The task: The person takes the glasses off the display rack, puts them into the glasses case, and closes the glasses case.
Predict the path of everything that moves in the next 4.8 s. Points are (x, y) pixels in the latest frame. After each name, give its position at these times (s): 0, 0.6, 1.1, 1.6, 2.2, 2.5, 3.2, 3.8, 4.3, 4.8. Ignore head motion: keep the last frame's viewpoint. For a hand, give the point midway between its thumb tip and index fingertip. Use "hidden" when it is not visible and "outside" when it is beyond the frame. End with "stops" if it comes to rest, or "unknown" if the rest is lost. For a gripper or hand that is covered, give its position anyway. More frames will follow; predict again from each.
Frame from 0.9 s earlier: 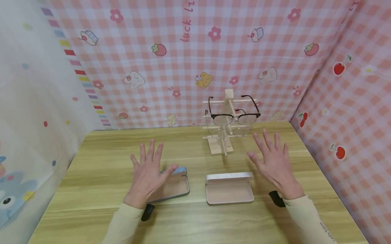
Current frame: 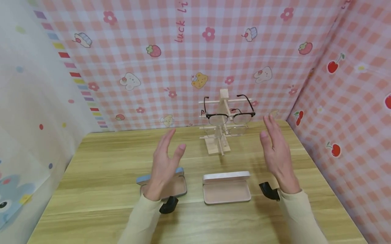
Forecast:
black half-rim glasses: (230, 118) (230, 118) (230, 118) (230, 117) (232, 121) (230, 125) (225, 135) (217, 143) (212, 150) (210, 154)
left hand: (179, 135) (193, 118) (203, 113) (205, 112) (204, 114) (201, 119) (195, 130) (190, 140) (187, 147) (186, 151)
right hand: (258, 124) (259, 111) (252, 107) (250, 107) (254, 109) (253, 113) (248, 124) (239, 136) (234, 144) (231, 149)

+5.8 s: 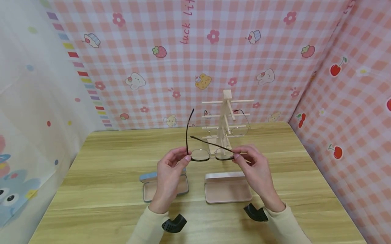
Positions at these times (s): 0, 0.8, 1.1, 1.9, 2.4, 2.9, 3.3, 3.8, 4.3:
left hand: (188, 151) (188, 152) (189, 152) (189, 153) (190, 155) (190, 156) (190, 156) (190, 158) (191, 160)

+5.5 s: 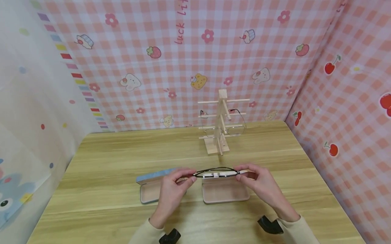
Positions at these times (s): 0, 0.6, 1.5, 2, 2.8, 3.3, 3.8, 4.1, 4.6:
black half-rim glasses: (216, 173) (220, 180) (224, 188) (225, 189) (225, 190) stops
left hand: (196, 172) (199, 179) (205, 184) (206, 185) (207, 185) (205, 185) (199, 175) (204, 171) (207, 174)
right hand: (232, 171) (236, 178) (239, 180) (240, 182) (239, 183) (240, 183) (249, 170) (241, 169) (237, 171)

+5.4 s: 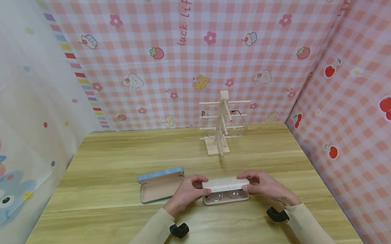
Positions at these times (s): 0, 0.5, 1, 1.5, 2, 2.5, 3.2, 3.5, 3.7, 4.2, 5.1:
thin metal-frame glasses: (224, 131) (224, 131) (224, 131) (224, 131) (224, 131) (224, 131) (225, 131) (225, 131) (225, 131) (225, 131) (225, 139)
left hand: (208, 184) (209, 187) (209, 189) (208, 190) (211, 181) (198, 136) (201, 126) (202, 125) (203, 126) (203, 125) (202, 132)
right hand: (237, 180) (237, 183) (237, 184) (238, 187) (240, 166) (251, 130) (245, 121) (243, 120) (242, 121) (243, 120) (244, 126)

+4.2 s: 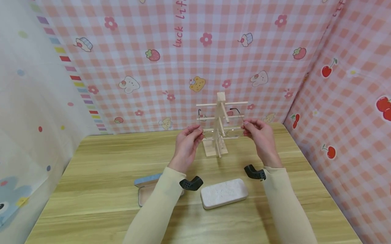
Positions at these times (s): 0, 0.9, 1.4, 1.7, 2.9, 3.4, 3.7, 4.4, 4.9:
thin metal-frame glasses: (223, 132) (223, 141) (222, 146) (220, 150) (213, 162) (209, 166) (205, 167) (199, 169) (199, 168)
left hand: (200, 127) (199, 134) (198, 139) (196, 142) (188, 152) (184, 155) (180, 158) (175, 160) (175, 160)
right hand: (240, 122) (242, 127) (240, 133) (239, 137) (232, 149) (228, 152) (224, 156) (217, 161) (217, 162)

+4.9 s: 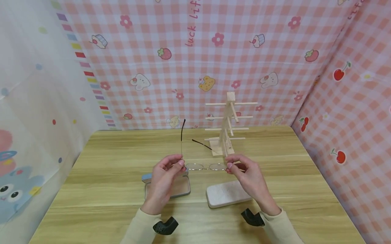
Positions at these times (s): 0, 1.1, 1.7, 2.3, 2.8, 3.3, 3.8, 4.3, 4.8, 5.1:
thin metal-frame glasses: (205, 167) (205, 166) (206, 167) (206, 166) (206, 167) (206, 167) (205, 167) (198, 172) (188, 177) (183, 180)
left hand: (183, 158) (182, 158) (184, 159) (185, 162) (186, 164) (186, 165) (186, 165) (178, 171) (168, 176) (164, 179)
right hand: (224, 161) (223, 162) (224, 163) (224, 162) (224, 163) (224, 163) (223, 164) (216, 168) (206, 173) (200, 176)

